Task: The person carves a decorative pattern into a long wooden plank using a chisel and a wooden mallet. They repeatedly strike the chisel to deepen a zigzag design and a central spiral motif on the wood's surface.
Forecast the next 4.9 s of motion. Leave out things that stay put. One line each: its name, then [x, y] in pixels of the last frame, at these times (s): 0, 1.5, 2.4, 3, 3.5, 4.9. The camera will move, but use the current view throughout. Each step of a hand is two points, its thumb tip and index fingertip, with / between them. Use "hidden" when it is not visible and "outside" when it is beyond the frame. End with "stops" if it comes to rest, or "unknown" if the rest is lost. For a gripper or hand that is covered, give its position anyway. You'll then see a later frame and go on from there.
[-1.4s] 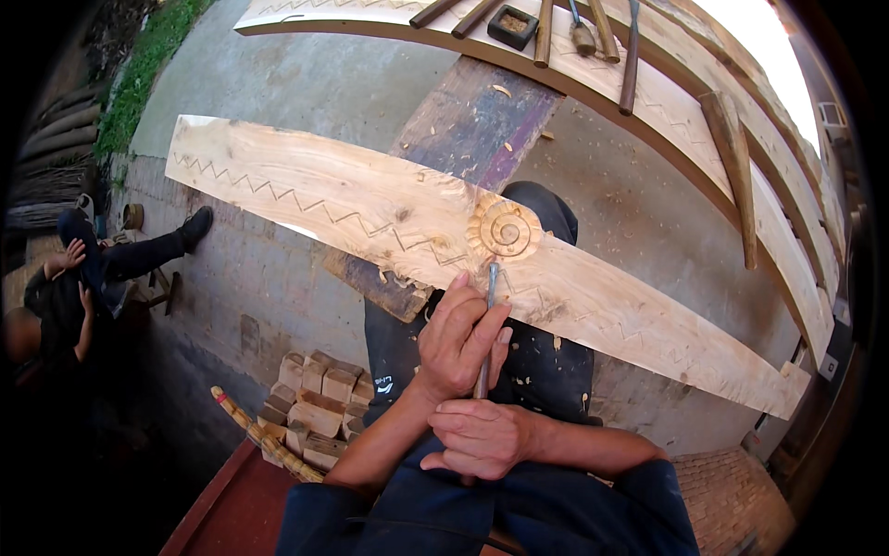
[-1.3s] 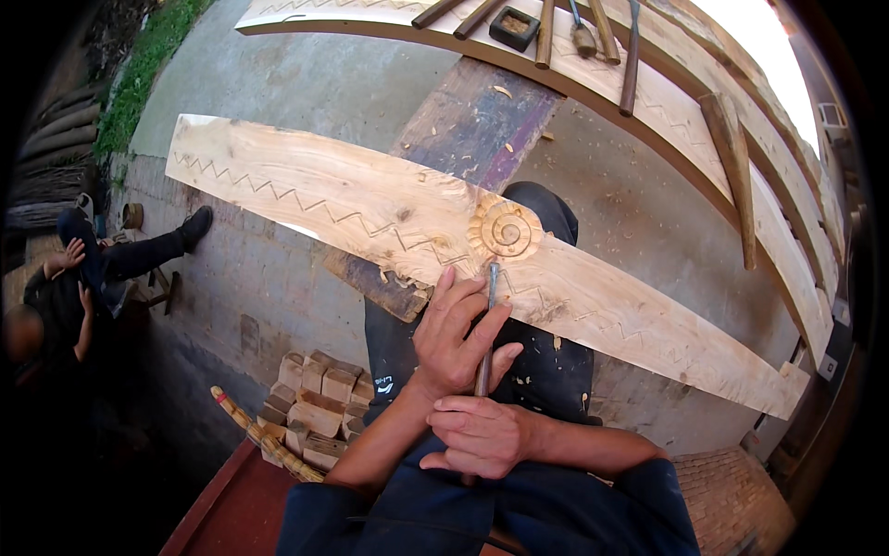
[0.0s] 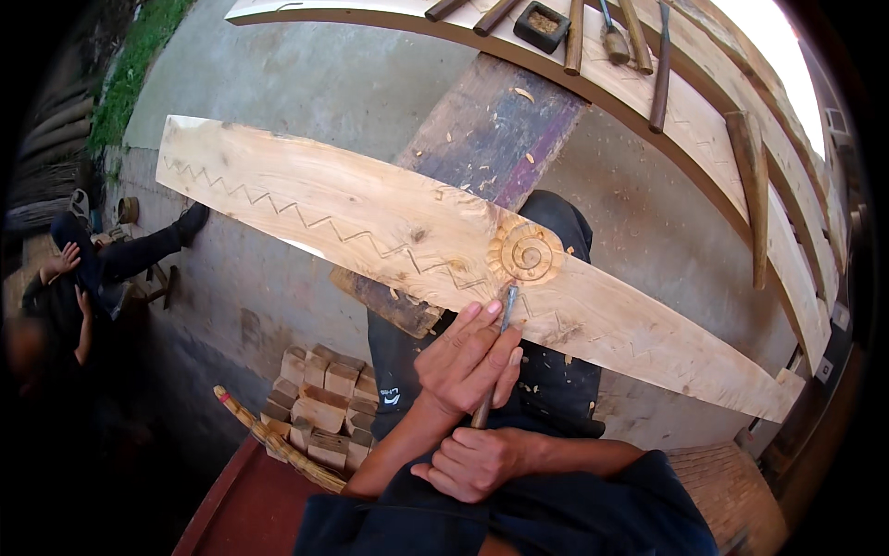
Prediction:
left hand: [511, 342]/[517, 323] [523, 348]/[518, 327] [520, 341]/[514, 327] [522, 337]/[518, 322] [541, 347]/[527, 321] [532, 369]/[513, 330]
right hand: [416, 464]/[459, 466] [429, 466]/[467, 465] [425, 464]/[459, 463] [429, 460]/[459, 460] [434, 455]/[462, 457] [424, 461]/[453, 462]

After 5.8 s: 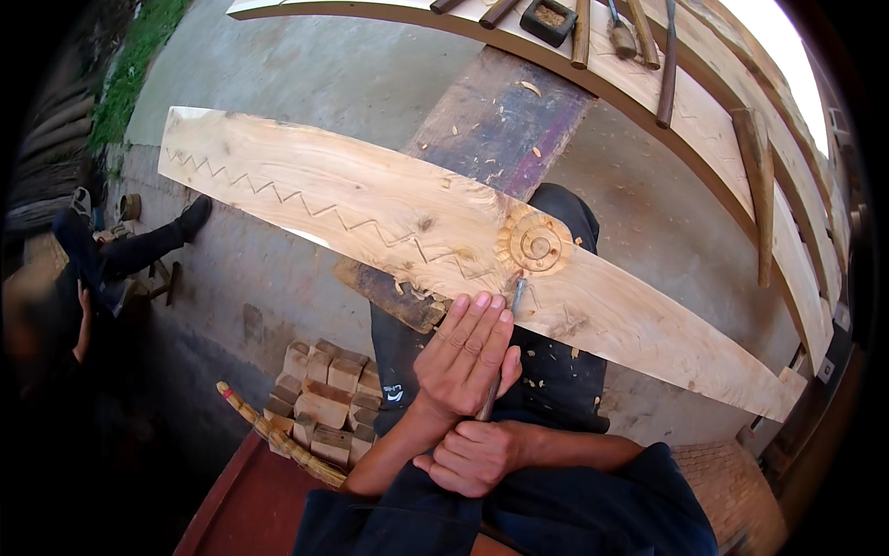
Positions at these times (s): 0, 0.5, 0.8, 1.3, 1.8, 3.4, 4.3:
long wooden-handled chisel: [495, 385] [497, 382] [534, 409] [506, 450] [715, 115] [667, 289] [586, 363]
left hand: [506, 341]/[506, 310] [521, 337]/[508, 308] [580, 378]/[566, 343] [488, 378]/[470, 377] [523, 364]/[517, 356] [599, 341]/[616, 304] [550, 346]/[552, 330]
right hand: [420, 455]/[451, 456] [425, 451]/[456, 454] [455, 470]/[487, 469] [491, 473]/[511, 455] [709, 86]/[673, 74] [628, 314]/[660, 296] [548, 395]/[576, 374]

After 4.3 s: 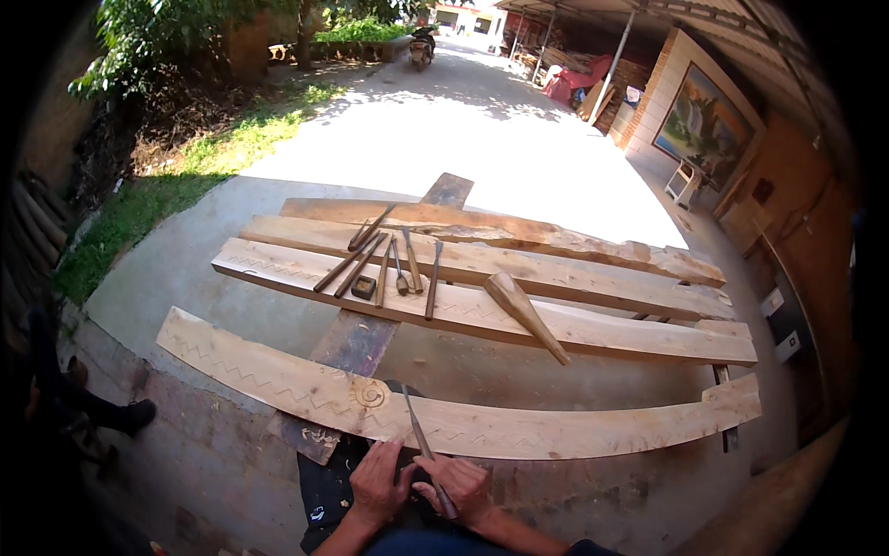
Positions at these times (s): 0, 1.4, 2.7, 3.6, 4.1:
long wooden-handled chisel: [425, 452] [373, 463] [386, 481] [367, 483] [367, 482]
left hand: [411, 464]/[398, 442] [393, 450]/[373, 430] [381, 462]/[363, 446] [390, 461]/[372, 436] [386, 457]/[371, 435]
right hand: [413, 484]/[420, 459] [346, 513]/[351, 493] [356, 526]/[357, 509] [334, 531]/[358, 516] [334, 526]/[355, 517]

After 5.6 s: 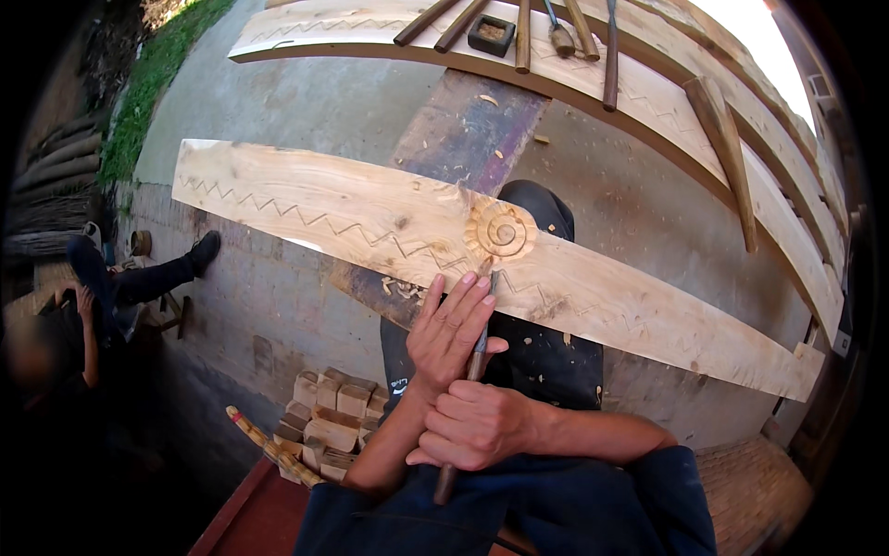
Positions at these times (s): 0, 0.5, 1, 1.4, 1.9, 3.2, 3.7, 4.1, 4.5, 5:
long wooden-handled chisel: [471, 381] [456, 372] [455, 370] [455, 368] [452, 367] [468, 374] [473, 370] [475, 369] [478, 366] [480, 363]
left hand: [508, 339]/[492, 295] [498, 334]/[478, 290] [495, 331]/[478, 287] [494, 329]/[479, 288] [493, 318]/[479, 284] [508, 339]/[490, 295] stops
right hand: [414, 448]/[456, 435] [399, 441]/[422, 424] [397, 443]/[426, 424] [403, 436]/[425, 422] [384, 434]/[425, 420] [406, 444]/[455, 430] [415, 441]/[461, 427] [421, 437]/[462, 424] [421, 440]/[467, 424] [422, 431]/[468, 421]

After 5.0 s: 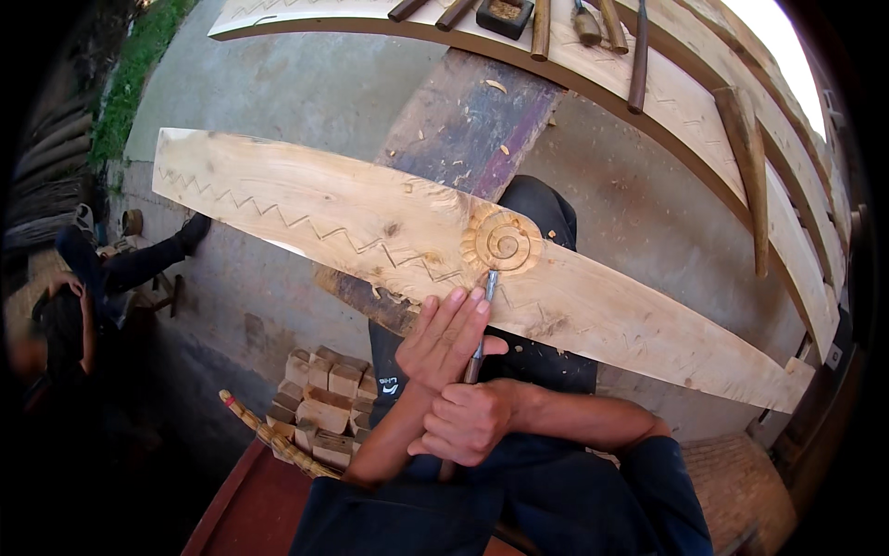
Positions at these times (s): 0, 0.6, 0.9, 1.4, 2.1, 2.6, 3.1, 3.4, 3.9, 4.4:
long wooden-handled chisel: [471, 373] [471, 380] [473, 384] [476, 382] [481, 372] [467, 384] [469, 378] [477, 384] [461, 390] [458, 384]
right hand: [411, 438]/[457, 429] [414, 446]/[449, 431] [417, 453]/[454, 436] [421, 456]/[467, 438] [426, 437]/[467, 424] [408, 441]/[452, 433] [411, 435]/[456, 426] [410, 439]/[458, 436] [402, 440]/[443, 438] [401, 437]/[438, 432]

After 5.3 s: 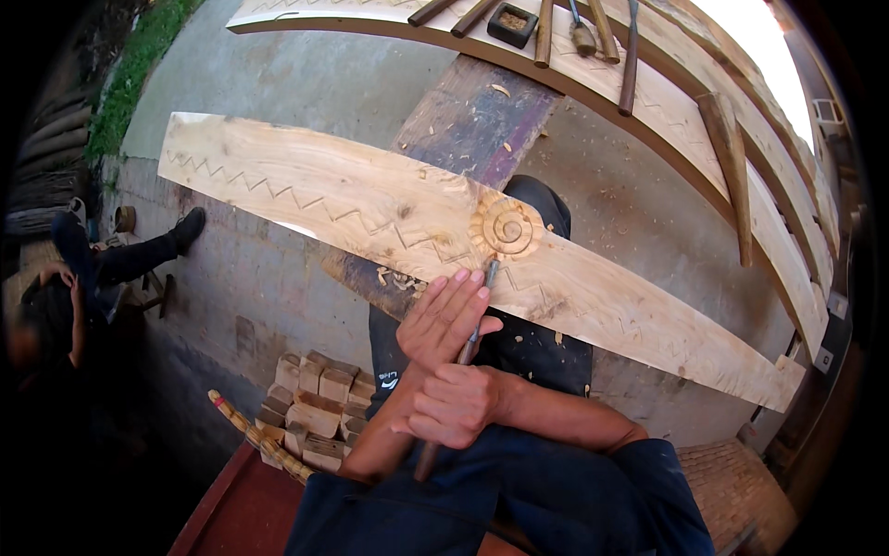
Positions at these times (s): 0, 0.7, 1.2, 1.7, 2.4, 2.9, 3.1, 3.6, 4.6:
long wooden-handled chisel: [461, 363] [503, 392] [726, 174] [648, 113] [525, 366] [509, 366] [509, 366] [513, 366] [518, 365]
left hand: [497, 317]/[484, 287] [535, 338]/[529, 303] [547, 343]/[550, 325] [509, 323]/[514, 309] [538, 322]/[544, 302] [521, 328]/[520, 304] [522, 328]/[520, 305] stops
right hand: [395, 418]/[439, 412] [439, 453]/[484, 434] [774, 164]/[695, 126] [608, 63]/[594, 57] [488, 416]/[506, 396] [471, 423]/[506, 414] [473, 421]/[503, 412] [485, 409]/[480, 406] [493, 413]/[495, 413]

